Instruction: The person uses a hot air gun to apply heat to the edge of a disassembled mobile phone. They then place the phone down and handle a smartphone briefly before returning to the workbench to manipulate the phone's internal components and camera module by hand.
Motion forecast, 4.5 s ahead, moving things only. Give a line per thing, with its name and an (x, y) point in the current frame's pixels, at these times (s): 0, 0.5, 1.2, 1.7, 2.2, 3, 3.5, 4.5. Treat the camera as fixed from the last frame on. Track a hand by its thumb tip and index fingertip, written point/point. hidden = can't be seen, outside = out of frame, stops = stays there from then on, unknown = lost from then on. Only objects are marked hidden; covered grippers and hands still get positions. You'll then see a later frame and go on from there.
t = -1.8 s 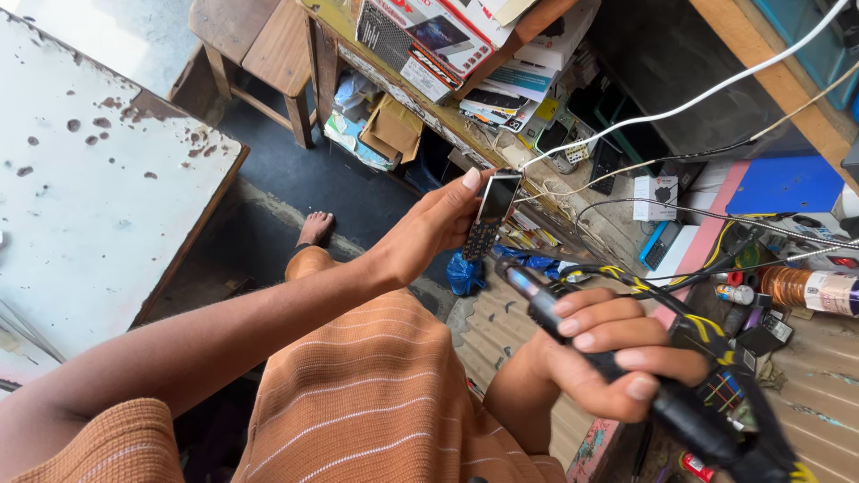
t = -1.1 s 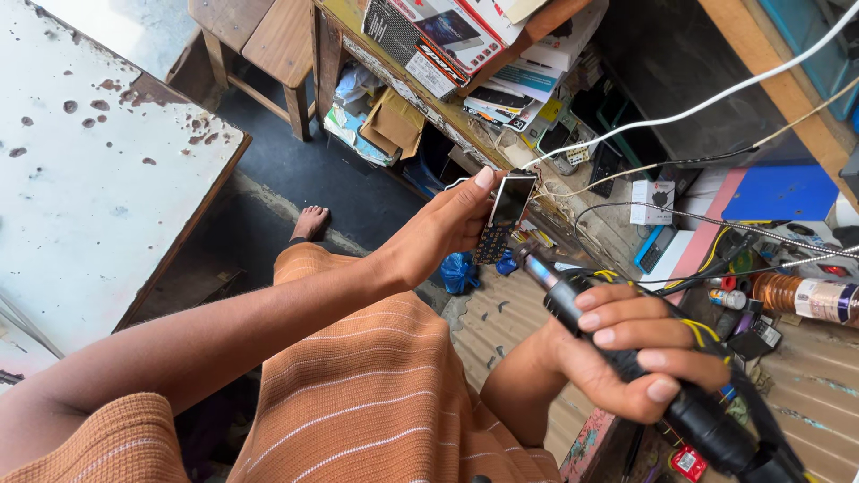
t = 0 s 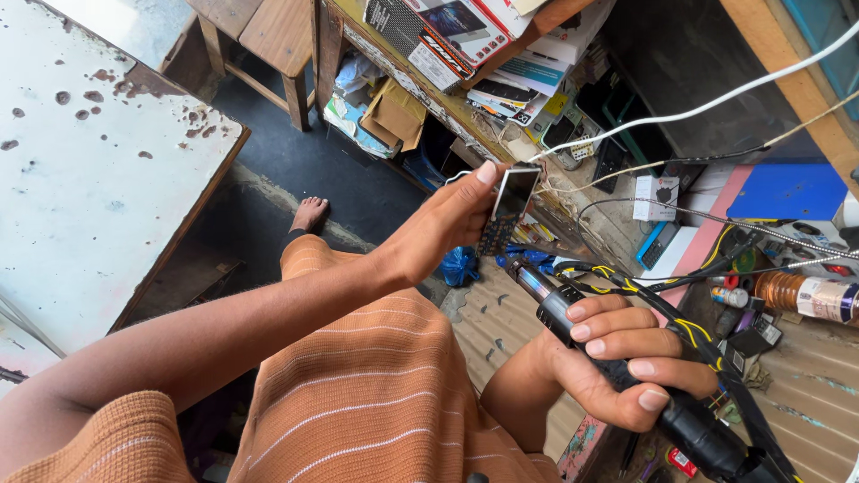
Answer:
black hot air gun: (631, 373) (617, 384) (612, 384) (615, 375) (611, 377) (621, 378) (633, 369) (642, 382)
disassembled keypad phone: (507, 212) (500, 225) (493, 233) (487, 225) (491, 229) (490, 230) (494, 236) (477, 224)
left hand: (483, 168)/(526, 177) (478, 181)/(515, 183) (476, 191)/(509, 190) (468, 187)/(499, 186) (470, 181)/(508, 200) (469, 179)/(502, 186) (475, 187)/(503, 194) (468, 175)/(496, 191)
right hand: (661, 394)/(652, 361) (644, 406)/(638, 371) (643, 395)/(634, 364) (628, 374)/(625, 347) (627, 382)/(622, 352) (647, 382)/(636, 353) (650, 373)/(642, 347) (683, 397)/(660, 367)

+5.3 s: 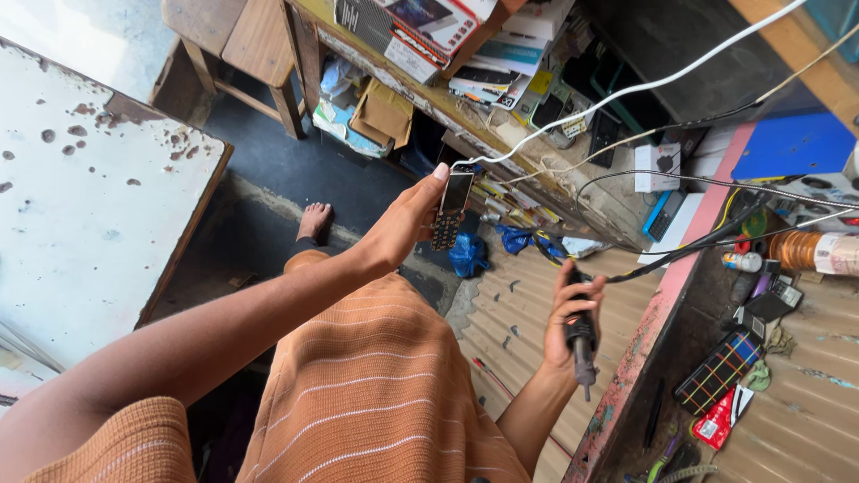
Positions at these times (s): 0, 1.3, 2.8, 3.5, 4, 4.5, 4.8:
black hot air gun: (580, 329) (581, 415) outside outside hidden hidden hidden
disassembled keypad phone: (451, 211) (494, 246) (527, 258) (522, 255) (538, 296) (411, 291) (359, 322)
left hand: (443, 158)/(471, 180) (510, 194)/(518, 227) (563, 197)/(562, 228) (558, 197)/(555, 236) (577, 245)/(562, 278) (393, 232)/(429, 250) (309, 279)/(370, 276)
right hand: (609, 278)/(606, 254) (558, 388)/(575, 346) outside (748, 355)/(716, 320) unknown

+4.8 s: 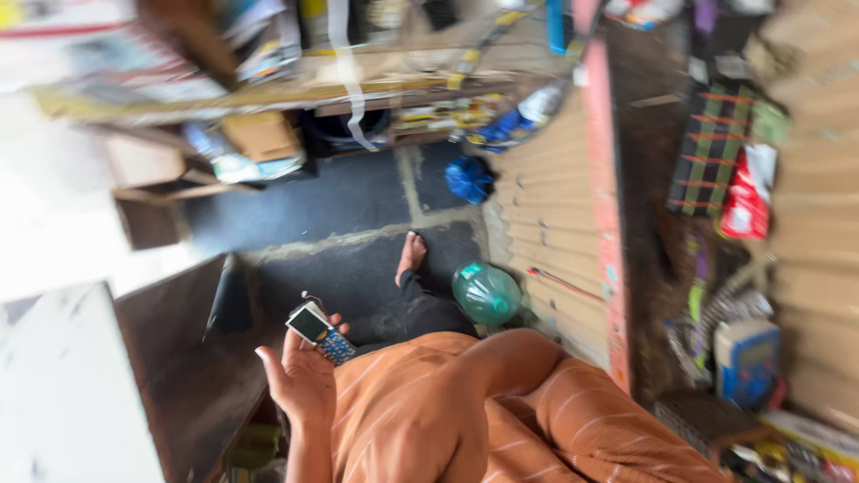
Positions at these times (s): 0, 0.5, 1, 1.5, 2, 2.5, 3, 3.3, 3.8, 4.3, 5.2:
disassembled keypad phone: (322, 335) (317, 475) (357, 469) (389, 478) outside hidden hidden hidden hidden outside outside
black smartphone with blue lock screen: hidden (320, 323) (344, 308) (373, 381) (387, 423) (384, 389) (387, 398) (387, 410) (373, 446) outside outside
left hand: (242, 335)/(312, 290) outside/(302, 436) outside/(338, 441) outside/(357, 455) outside outside outside outside (308, 468)/(303, 466) outside outside
right hand: outside/(379, 453) (320, 381)/(295, 333) (349, 373)/(324, 320) (392, 431)/(351, 392) (400, 469)/(357, 432) (399, 434)/(363, 401) (400, 442)/(358, 406) (398, 454)/(356, 419) (352, 480)/(334, 456) outside outside

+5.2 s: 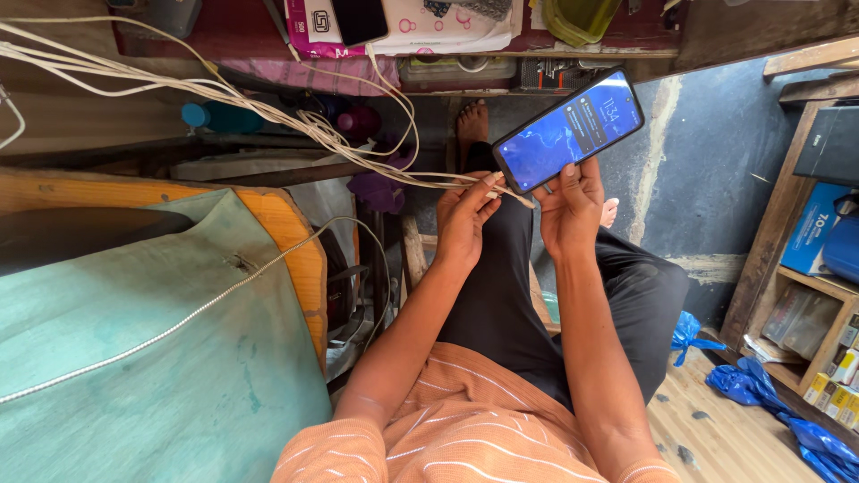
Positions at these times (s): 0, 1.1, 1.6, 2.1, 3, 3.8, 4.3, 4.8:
disassembled keypad phone: (438, 5) hidden hidden hidden hidden (570, 185) hidden hidden
black smartphone with blue lock screen: (568, 130) (471, 81) (362, 35) (315, 27) hidden hidden hidden hidden
bunch of white charging cables: (275, 115) (245, 104) (175, 71) (171, 70) (228, 86) stops
left hand: (511, 117)/(517, 115) (472, 106)/(475, 102) (391, 39)/(370, 36) (344, 38)/(341, 34) outside (572, 186)/(563, 174) unknown
right hand: (572, 54)/(565, 18) (421, 10)/outside outside outside (582, 173)/(568, 157) (595, 177)/(573, 167) (793, 143)/(755, 133) outside

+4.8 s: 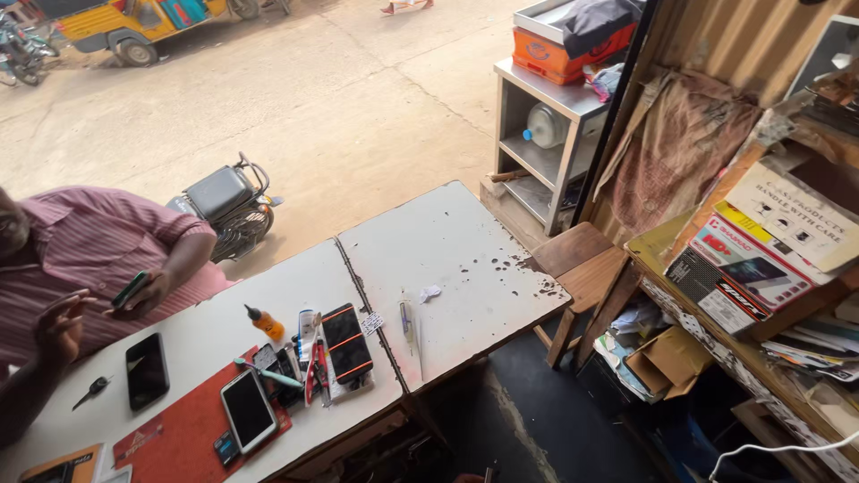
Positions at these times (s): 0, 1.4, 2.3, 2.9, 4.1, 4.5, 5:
disassembled keypad phone: hidden (314, 434) (311, 442) (325, 447) (332, 438) (341, 430) (380, 413)
left hand: (505, 477)/(502, 465) (292, 441)/(311, 405) (289, 449)/(305, 407) (298, 454)/(322, 413) (311, 447)/(327, 406) (322, 442)/(334, 408) (372, 420)/(377, 402)
right hand: (513, 459)/(503, 459) (517, 481)/outside (501, 479)/(495, 481) outside outside (515, 476)/(510, 478) (465, 394)/(463, 375)

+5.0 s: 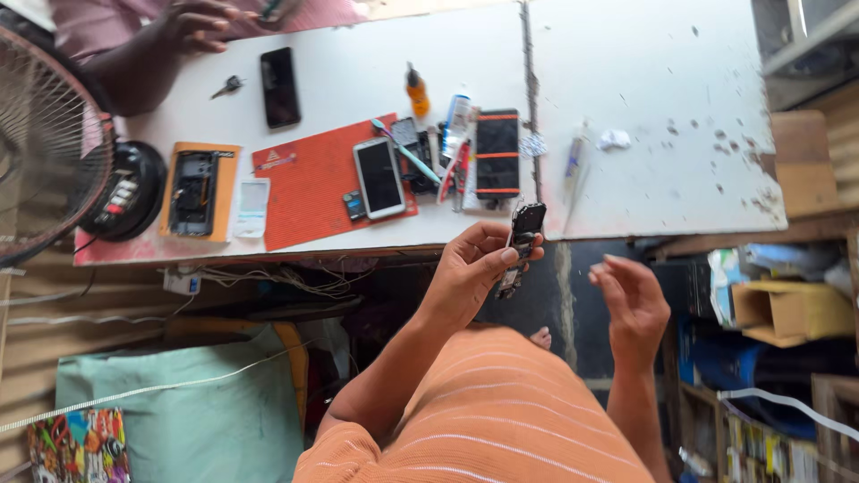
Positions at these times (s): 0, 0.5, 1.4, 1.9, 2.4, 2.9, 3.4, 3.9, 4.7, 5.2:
disassembled keypad phone: (519, 250) (531, 260) (520, 257) (522, 263) (524, 263) (529, 268) (526, 264) (514, 263) (361, 236) (350, 228)
mint green toothbrush: (407, 153) (407, 153) (407, 153) (407, 153) (407, 153) (407, 153) (407, 153) (407, 153) (396, 146) (350, 161)
left hand: (511, 253)/(517, 237) (522, 266)/(524, 250) (513, 262)/(517, 246) (518, 274)/(519, 251) (519, 272)/(525, 244) (522, 272)/(532, 248) (516, 263)/(528, 246) (502, 253)/(517, 239) (348, 238)/(355, 220) (337, 224)/(348, 208)
right hand: (602, 267)/(609, 249) (546, 262)/(557, 249) (534, 263)/(545, 250) (550, 250)/(559, 239) (551, 247)/(554, 235) (554, 249)/(562, 237) (545, 252)/(549, 233) (559, 268)/(558, 259) (403, 153)/(405, 129) (348, 173)/(351, 159)

